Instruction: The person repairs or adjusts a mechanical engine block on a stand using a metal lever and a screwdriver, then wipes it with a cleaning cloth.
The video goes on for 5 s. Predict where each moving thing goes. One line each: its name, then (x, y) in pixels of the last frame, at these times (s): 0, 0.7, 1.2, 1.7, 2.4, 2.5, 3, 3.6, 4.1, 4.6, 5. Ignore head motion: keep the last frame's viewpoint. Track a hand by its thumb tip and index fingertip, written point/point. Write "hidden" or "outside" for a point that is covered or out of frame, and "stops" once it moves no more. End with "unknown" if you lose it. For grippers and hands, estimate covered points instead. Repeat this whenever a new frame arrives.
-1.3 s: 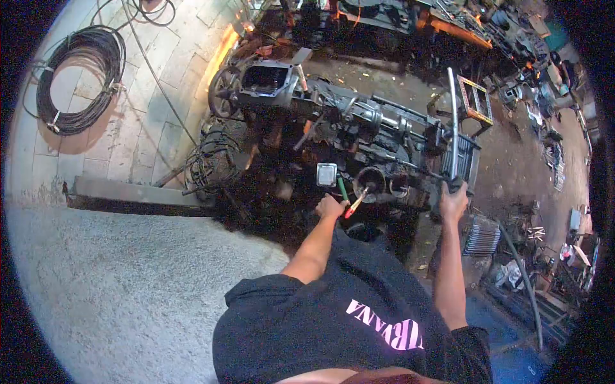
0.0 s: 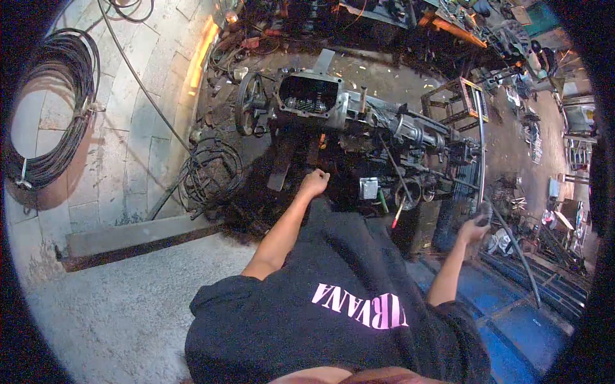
dark grey cleaning cloth: (483, 213) (350, 182) (347, 187) (353, 179) (301, 175) (302, 175) (276, 149) (234, 96) (244, 94) (246, 106) (248, 101)
long thin dark metal rod: (396, 170) (396, 170) (396, 170) (396, 170) (396, 170) (395, 170) (396, 171) (402, 175) (418, 174) (398, 146) (386, 134)
left hand: (328, 174)/(323, 176) (346, 169)/(357, 171) (341, 170)/(355, 172) (352, 175)/(357, 171) (280, 161)/(287, 158) (280, 161)/(286, 158) (258, 143)/(255, 149) (242, 91)/(220, 90) (244, 92)/(228, 98) (249, 102)/(233, 111) (251, 96)/(238, 104)
right hand: (481, 213)/(488, 220) (351, 194)/(359, 176) (350, 199)/(356, 173) (357, 197)/(362, 180) (380, 174)/(394, 159) (385, 168)/(393, 159) (397, 161)/(395, 166) (403, 163)/(401, 168) (427, 166)/(416, 167) (396, 128)/(390, 134) (385, 119)/(383, 128)

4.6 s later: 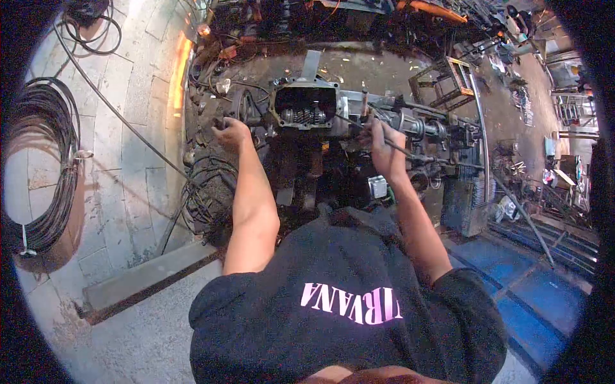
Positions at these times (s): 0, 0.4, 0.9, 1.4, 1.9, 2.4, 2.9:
dark grey cleaning cloth: (222, 121) (223, 116) (226, 115) (230, 114) stops
long thin dark metal rod: (381, 140) (367, 129) (372, 118) (379, 110) (387, 104) (352, 95) (383, 101)
left hand: (224, 117)/(211, 128) (226, 111)/(214, 121) (225, 108)/(214, 117) (230, 108)/(221, 117) stops
right hand: (376, 122)/(370, 129) (363, 114)/(363, 124) (375, 105)/(369, 115) (377, 97)/(371, 105) (378, 91)/(374, 103) (357, 93)/(362, 98) (373, 86)/(372, 101)

